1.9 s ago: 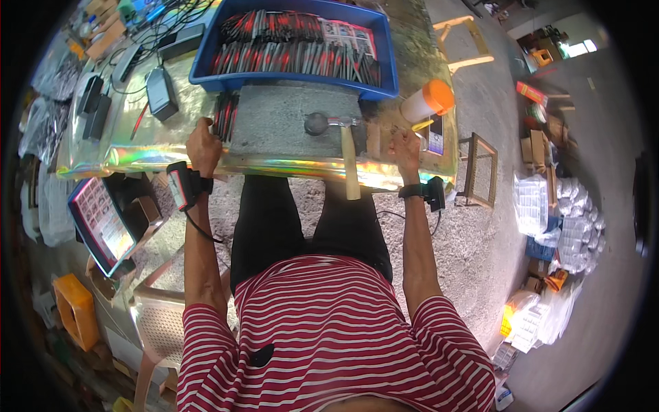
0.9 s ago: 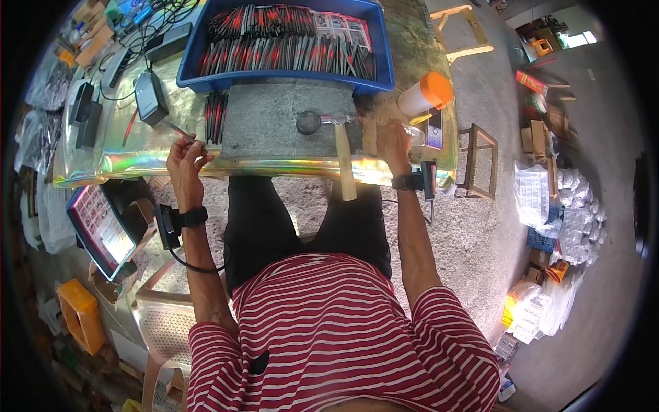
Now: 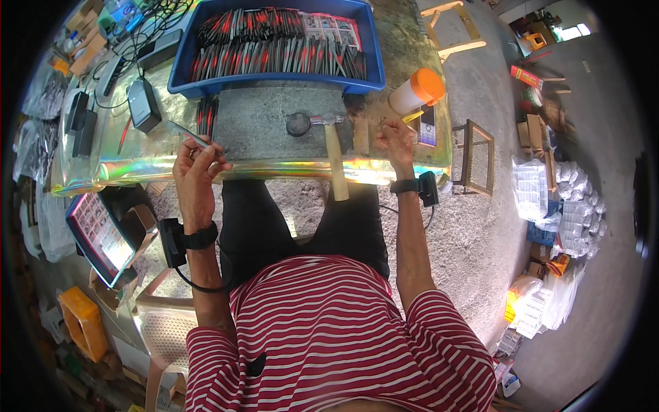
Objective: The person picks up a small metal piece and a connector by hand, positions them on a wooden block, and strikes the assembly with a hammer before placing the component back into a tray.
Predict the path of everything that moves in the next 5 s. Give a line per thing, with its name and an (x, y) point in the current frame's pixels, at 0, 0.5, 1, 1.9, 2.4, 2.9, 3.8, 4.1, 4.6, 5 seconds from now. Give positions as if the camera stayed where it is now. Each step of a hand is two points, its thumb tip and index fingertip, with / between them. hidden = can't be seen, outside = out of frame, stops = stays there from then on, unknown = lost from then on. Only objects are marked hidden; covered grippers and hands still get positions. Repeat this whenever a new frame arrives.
wooden-handled hammer: (334, 150) (334, 150) (334, 150) (334, 150) (334, 150) (334, 150) (334, 146) (339, 143) (366, 112) (467, 110)
red and black tweezers: (193, 137) (239, 136) (258, 140) (269, 148) (265, 145) (277, 109) (288, 107) (303, 111) (308, 114) (309, 113)
left hand: (209, 146)/(207, 139) (259, 143)/(260, 136) (276, 142)/(282, 140) (284, 146)/(286, 143) (286, 148)/(292, 147) (289, 115)/(291, 117) (295, 116)/(294, 115) (300, 119)/(299, 116) (304, 123)/(304, 117) (306, 123)/(306, 116)
right hand: (384, 125)/(382, 123) (371, 126)/(367, 124) (311, 148)/(312, 149) (315, 154)/(316, 154) (311, 152)/(305, 156) (320, 144)/(312, 136) (334, 162)/(325, 167) (344, 154)/(334, 163) (375, 139)/(377, 134) (418, 143)/(416, 131)

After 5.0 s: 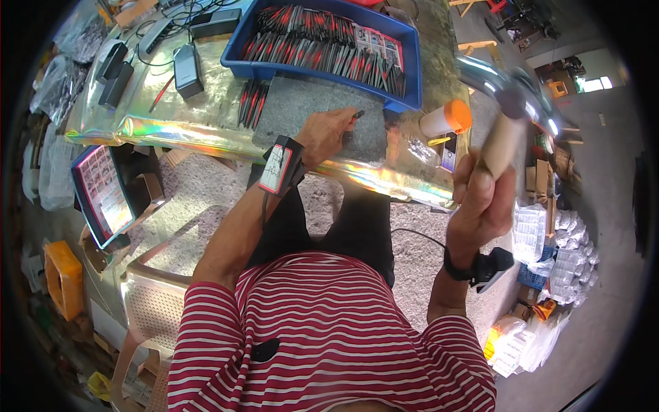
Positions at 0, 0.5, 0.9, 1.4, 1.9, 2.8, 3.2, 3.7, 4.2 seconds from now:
wooden-handled hammer: (502, 139) (454, 134) (396, 139) (378, 146) (373, 147) stops
red and black tweezers: (353, 117) (354, 120) (353, 117) (320, 53) (313, 47) hidden hidden hidden hidden
left hand: (348, 126)/(350, 120) (349, 127)/(352, 120) (349, 125)/(348, 121) (325, 62)/(320, 59) (312, 60)/(309, 49) (237, 89)/(233, 79) (219, 117)/(217, 109) (243, 110)/(237, 100) (237, 110)/(235, 102)
right hand: (458, 160)/(457, 150) (428, 162)/(430, 156) (392, 155)/(387, 167) (367, 163)/(366, 174) (407, 153)/(405, 157) (405, 141)/(406, 143) (405, 139)/(411, 139) (405, 138)/(412, 144) (409, 137)/(413, 144)

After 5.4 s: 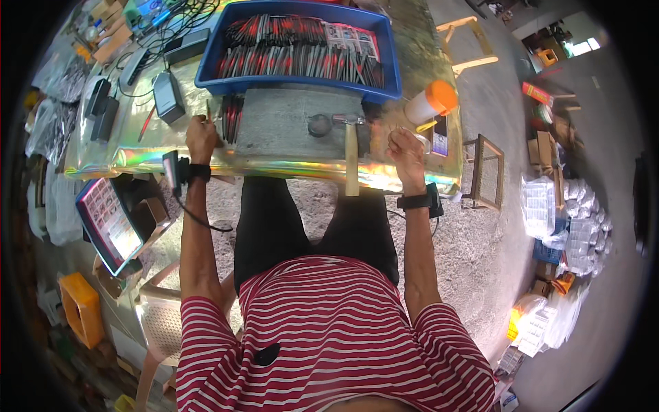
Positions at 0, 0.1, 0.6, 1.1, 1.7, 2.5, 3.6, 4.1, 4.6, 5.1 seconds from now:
wooden-handled hammer: (351, 147) (351, 147) (351, 147) (351, 147) (351, 147) (351, 147) (356, 147) (378, 131) (388, 117) (400, 113)
red and black tweezers: (209, 117) (212, 117) (307, 139) (312, 147) (309, 144) (310, 120) (318, 108) (332, 114) stops
left hand: (214, 118)/(210, 116) (216, 119)/(218, 119) (313, 141)/(322, 137) (310, 146)/(323, 140) (312, 145)/(322, 138) (323, 125)/(325, 123) (327, 116)/(327, 115) (327, 124)/(331, 118) stops
right hand: (401, 137)/(396, 135) (401, 137)/(399, 139) (366, 149)/(361, 150) (360, 155)/(357, 155) (355, 157)/(355, 158) (341, 142)/(332, 137) (355, 164)/(345, 171) (384, 151)/(375, 167) (406, 148)/(409, 145) (410, 146)/(414, 140)

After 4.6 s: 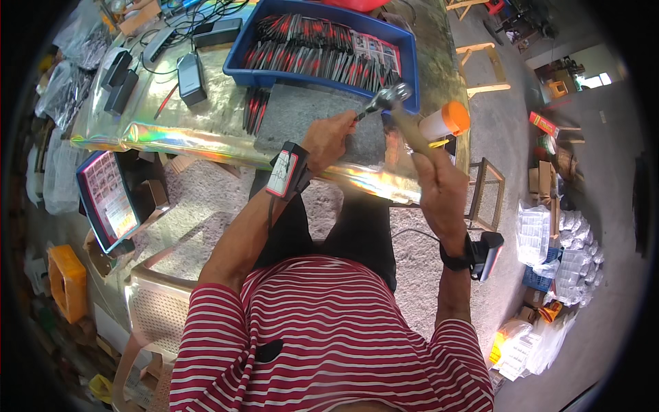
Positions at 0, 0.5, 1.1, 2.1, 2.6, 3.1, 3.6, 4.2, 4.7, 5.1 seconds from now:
wooden-handled hammer: (407, 127) (420, 124) (397, 140) (365, 156) stops
red and black tweezers: (354, 121) (352, 121) (352, 124) (324, 59) hidden hidden hidden hidden hidden hidden
red and black tweezers: hidden hidden hidden hidden hidden hidden hidden hidden (224, 106) (211, 110)
left hand: (348, 131)/(350, 123) (345, 127)/(346, 123) (349, 131)/(344, 128) (326, 70)/(322, 60) (327, 58)/(323, 54) (230, 108)/(231, 105) (249, 112)/(240, 107) (234, 118)/(230, 110) (230, 115)/(229, 111) (223, 103)/(220, 104)
right hand: (420, 157)/(421, 155) (425, 155)/(428, 150) (397, 157)/(390, 174) (398, 165)/(391, 173) (404, 150)/(401, 150) (402, 148)/(406, 149) (409, 147)/(411, 154) (398, 147)/(400, 149) (405, 146)/(403, 147) (409, 143)/(408, 143)

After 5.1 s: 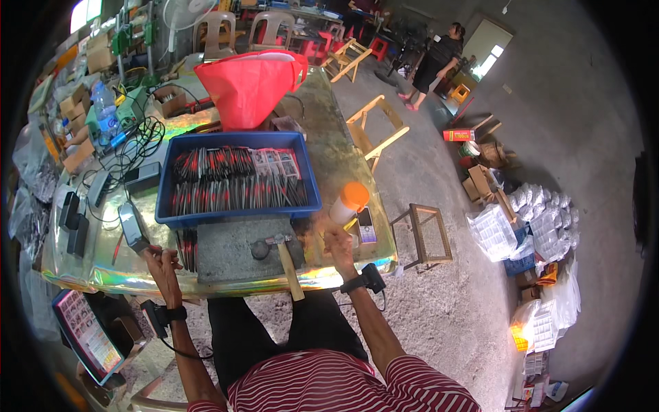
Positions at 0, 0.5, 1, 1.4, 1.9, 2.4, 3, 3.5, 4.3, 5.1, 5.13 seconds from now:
wooden-handled hammer: (287, 262) (287, 262) (287, 262) (287, 262) (287, 262) (287, 262) (287, 262) (287, 262) (286, 259) (298, 240) (299, 237)
red and black tweezers: (157, 255) (214, 243) (245, 246) (242, 250) (246, 249) (244, 243) (238, 208) (247, 203) (249, 232) (264, 238) (265, 239)
left hand: (164, 248)/(162, 248) (226, 247)/(227, 241) (249, 248)/(253, 243) (249, 250)/(255, 245) (251, 249)/(257, 247) (260, 251)/(262, 248) (250, 212)/(250, 214) (254, 210)/(256, 213) (256, 242)/(256, 242) (259, 249)/(262, 245) (260, 250)/(262, 245)
right hand: (327, 233)/(326, 234) (293, 243)/(293, 245) (283, 256)/(279, 252) (281, 259)/(277, 251) (280, 261)/(279, 254) (279, 260)/(278, 252) (269, 235)/(269, 225) (310, 268)/(307, 262) (292, 278)/(291, 283) (311, 255)/(309, 266) (312, 253)/(311, 263)

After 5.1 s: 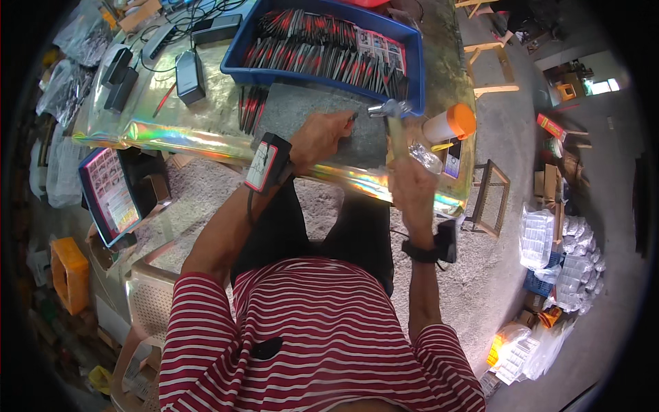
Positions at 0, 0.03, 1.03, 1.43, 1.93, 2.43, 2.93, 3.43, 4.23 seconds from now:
wooden-handled hammer: (397, 137) (402, 134) (465, 138) (409, 139) (368, 155) stops
red and black tweezers: (350, 121) (351, 122) (352, 123) (353, 125) (324, 58) (306, 52) hidden hidden hidden
left hand: (339, 130)/(345, 127) (340, 132)/(345, 127) (346, 131)/(348, 126) (345, 132)/(349, 128) (329, 72)/(327, 64) (310, 60)/(305, 52) (298, 53)/(293, 43) (218, 105)/(215, 97) (248, 101)/(232, 97)
right hand: (400, 160)/(391, 172) (404, 159)/(396, 169) (433, 168)/(445, 158) (401, 162)/(402, 172) (370, 168)/(360, 181) (400, 169)/(395, 175) (409, 148)/(407, 147) (408, 150)/(412, 147) (409, 142)/(412, 147)

